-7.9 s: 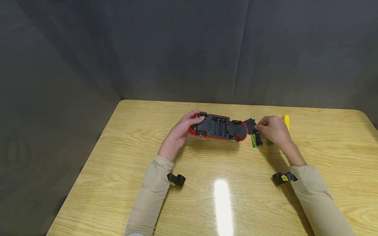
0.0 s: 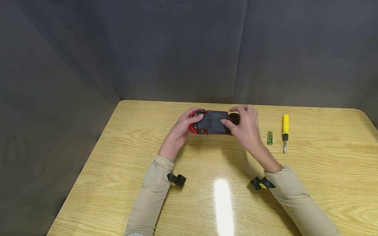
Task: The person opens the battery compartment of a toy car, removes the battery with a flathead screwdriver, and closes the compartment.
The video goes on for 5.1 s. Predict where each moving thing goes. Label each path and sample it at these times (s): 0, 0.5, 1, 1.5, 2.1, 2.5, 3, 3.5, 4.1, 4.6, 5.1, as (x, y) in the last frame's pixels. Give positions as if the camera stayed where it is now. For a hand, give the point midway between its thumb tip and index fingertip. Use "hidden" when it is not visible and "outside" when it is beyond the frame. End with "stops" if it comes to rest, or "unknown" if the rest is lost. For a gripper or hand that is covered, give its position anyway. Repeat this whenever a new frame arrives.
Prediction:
red toy car: (217, 123) (216, 117) (216, 118) (217, 118) (219, 112) (220, 110) (217, 111) (216, 112) (219, 112) (220, 115) (218, 117)
black battery cover: (219, 123) (215, 117) (216, 117) (216, 118) (219, 112) (220, 110) (219, 114) hidden hidden hidden hidden
left hand: (204, 114) (200, 109) (200, 110) (200, 110) (192, 104) (194, 104) (198, 102) (205, 105) (213, 109) (217, 113) (217, 116)
right hand: (225, 116) (228, 112) (229, 112) (229, 112) (232, 109) (233, 107) (231, 110) (230, 109) (235, 106) (229, 108) (226, 111)

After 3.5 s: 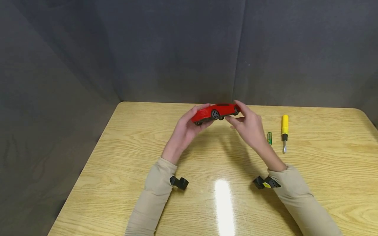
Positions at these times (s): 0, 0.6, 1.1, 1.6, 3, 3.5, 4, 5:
red toy car: (216, 113) (219, 113) (219, 116) (218, 118) (214, 127) (213, 130) stops
left hand: (204, 106) (212, 109) (217, 114) (217, 116) (215, 125) (216, 128) (214, 129) (213, 131)
right hand: (229, 109) (235, 107) (228, 109) (225, 112) (220, 121) (219, 124) (218, 126) (218, 128)

